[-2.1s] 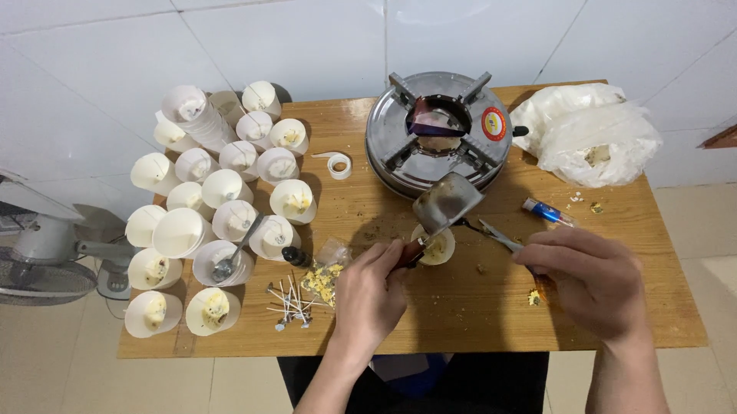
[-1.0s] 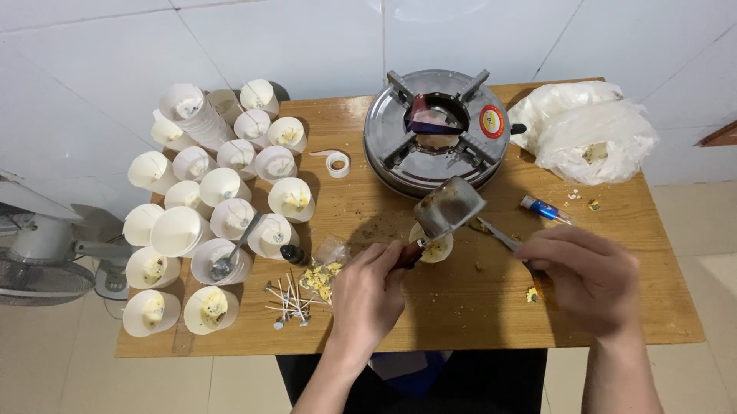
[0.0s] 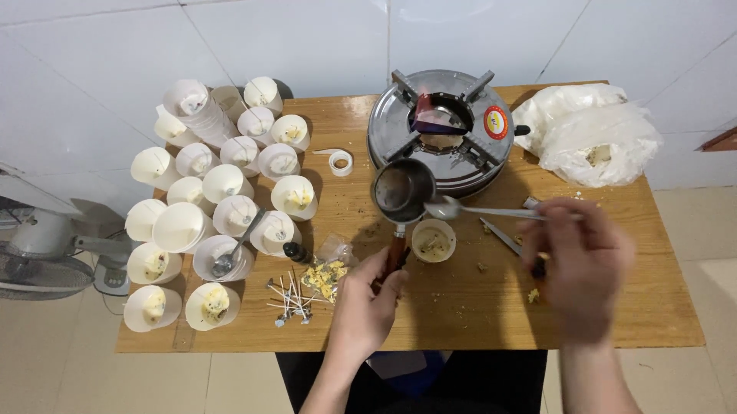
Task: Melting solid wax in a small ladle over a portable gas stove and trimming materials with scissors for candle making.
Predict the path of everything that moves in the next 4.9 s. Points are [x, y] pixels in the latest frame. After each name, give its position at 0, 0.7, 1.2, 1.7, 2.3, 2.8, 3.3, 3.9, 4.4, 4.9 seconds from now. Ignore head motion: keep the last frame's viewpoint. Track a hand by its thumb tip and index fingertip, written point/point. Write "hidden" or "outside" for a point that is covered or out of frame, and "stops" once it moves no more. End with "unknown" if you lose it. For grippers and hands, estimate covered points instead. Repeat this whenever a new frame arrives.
small metal ladle with wooden handle: [403, 198] [355, 212] [346, 211] stops
metal spoon: [484, 212] [361, 219] stops
orange-handled scissors: [518, 251] [518, 251] [518, 251] [518, 251] [604, 275] [505, 299] [473, 296] [476, 286] [484, 278] [482, 280]
small brownish dried flower bit: [481, 267] [481, 267] [481, 267] [481, 267] [492, 270] [447, 263] [430, 259] [428, 253] stops
left hand: [403, 271]/[408, 272] [369, 261]/[384, 268] [362, 266]/[338, 240] [468, 306]/[465, 300] [488, 272]/[492, 270] [442, 267]/[454, 273] [426, 263]/[435, 267] [423, 255]/[433, 259] [424, 252]/[433, 254] [423, 254]/[428, 248]
right hand: [552, 207]/[540, 211] [514, 284]/[518, 259] [588, 306]/[591, 294] [551, 291]/[557, 283] [567, 338]/[555, 315] [488, 366]/[482, 372] [454, 353]/[468, 362] [452, 340]/[475, 357] [461, 338]/[475, 358] [461, 340]/[474, 364]

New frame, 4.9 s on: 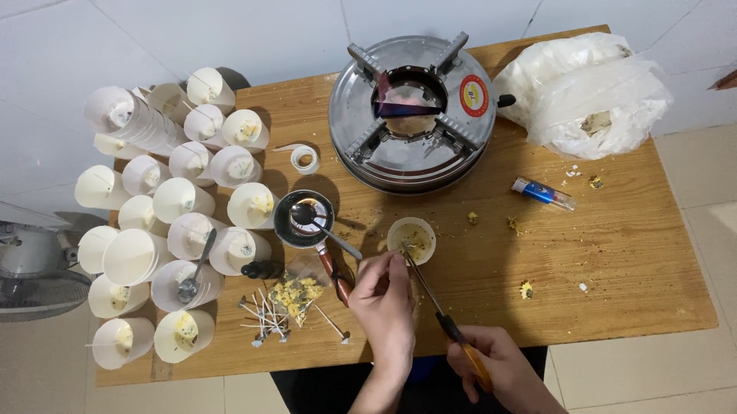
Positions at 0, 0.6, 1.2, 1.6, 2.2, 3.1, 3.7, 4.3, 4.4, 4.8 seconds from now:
orange-handled scissors: [447, 322] [446, 322] [446, 322] [446, 320] [445, 322] [519, 317] [601, 315] [606, 314] [591, 319] [467, 332]
yellow dried flower: [525, 290] [525, 290] [525, 290] [525, 290] [525, 290] [525, 290] [525, 290] [528, 287] [511, 279] [409, 259]
left hand: [399, 260]/[404, 251] [396, 262]/[404, 260] [396, 261]/[402, 259] [400, 262]/[406, 264] [398, 261]/[404, 280] [427, 377]/[425, 367] [529, 364]/[520, 354] [523, 289]/[516, 289] [506, 283]/[504, 276] [402, 270]/[410, 272]
right hand: [448, 347]/[465, 369] [447, 348]/[463, 367] [449, 349]/[464, 370] [451, 348]/[459, 367] [448, 345]/[467, 368] [525, 346]/[520, 361] [595, 342]/[594, 373] [601, 346]/[593, 372] [589, 351]/[578, 371] [465, 360]/[481, 373]

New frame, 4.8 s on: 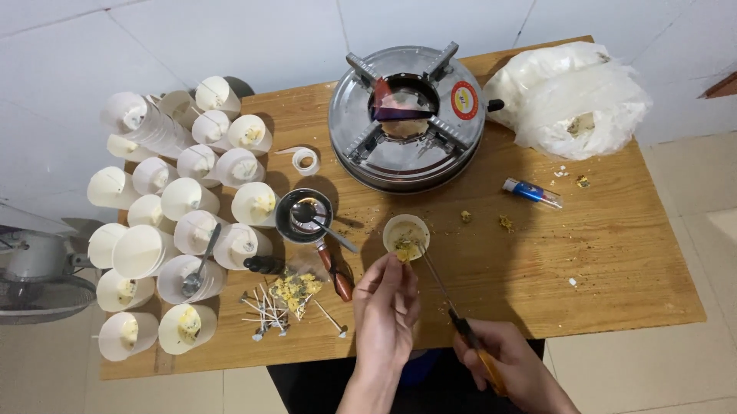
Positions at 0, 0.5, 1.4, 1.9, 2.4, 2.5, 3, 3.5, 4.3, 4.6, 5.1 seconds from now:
orange-handled scissors: [458, 322] [438, 322] [439, 316] [442, 312] [442, 320] [442, 319] [437, 314] [435, 314] [437, 310] [512, 300] [547, 259]
yellow dried flower: [403, 253] [399, 257] [398, 252] [399, 252] [398, 251] [399, 251] [397, 246] [399, 247] [437, 272] [453, 283] [458, 292]
left hand: [397, 263]/[404, 265] [395, 265]/[392, 256] [393, 260]/[396, 255] [396, 258]/[397, 257] [397, 259]/[399, 255] [398, 259]/[402, 256] [399, 254]/[402, 253] [396, 253]/[400, 254] [383, 253]/[393, 270] [443, 288]/[446, 285] [447, 282]/[426, 266]
right hand: [458, 350]/[474, 365] [437, 350]/[450, 366] [439, 335]/[458, 359] [441, 341]/[463, 359] [441, 340]/[457, 362] [442, 342]/[453, 362] [431, 340]/[458, 360] [433, 335]/[451, 360] [435, 330]/[452, 354] [512, 326]/[504, 313] [550, 296]/[563, 282]

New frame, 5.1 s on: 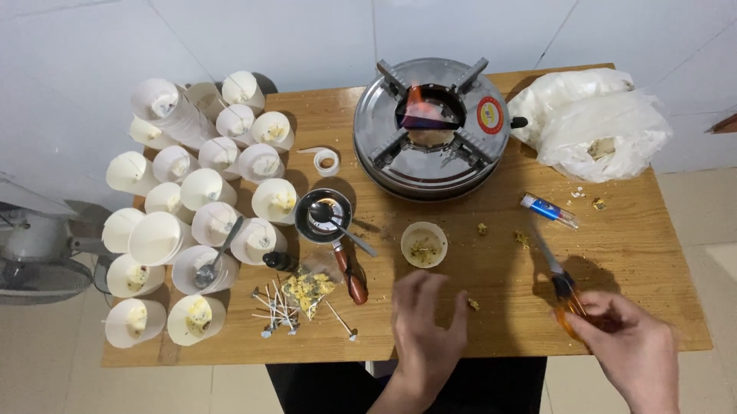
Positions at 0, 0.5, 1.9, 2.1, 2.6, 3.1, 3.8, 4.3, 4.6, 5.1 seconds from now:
orange-handled scissors: [560, 279] [526, 263] stops
paper cup with wax and petals: [424, 245] [424, 245] [426, 249] [430, 253] [441, 269] [425, 307] [30, 409] [90, 371] [103, 354] [100, 344]
left hand: [464, 294]/[444, 277] [454, 274]/[407, 240] [443, 266]/[405, 236] [447, 273]/[407, 240] [462, 290]/[417, 253] [447, 337]/[394, 280] [78, 390]/outside [123, 356]/[42, 392] [138, 339]/[57, 368] [135, 338]/[57, 355]
right hand: [561, 315]/[575, 303] [537, 293]/[550, 279] [555, 288]/[565, 287] [556, 287]/[565, 287] [554, 287]/[563, 287] [562, 283]/[570, 285] [569, 271]/[577, 274] stops

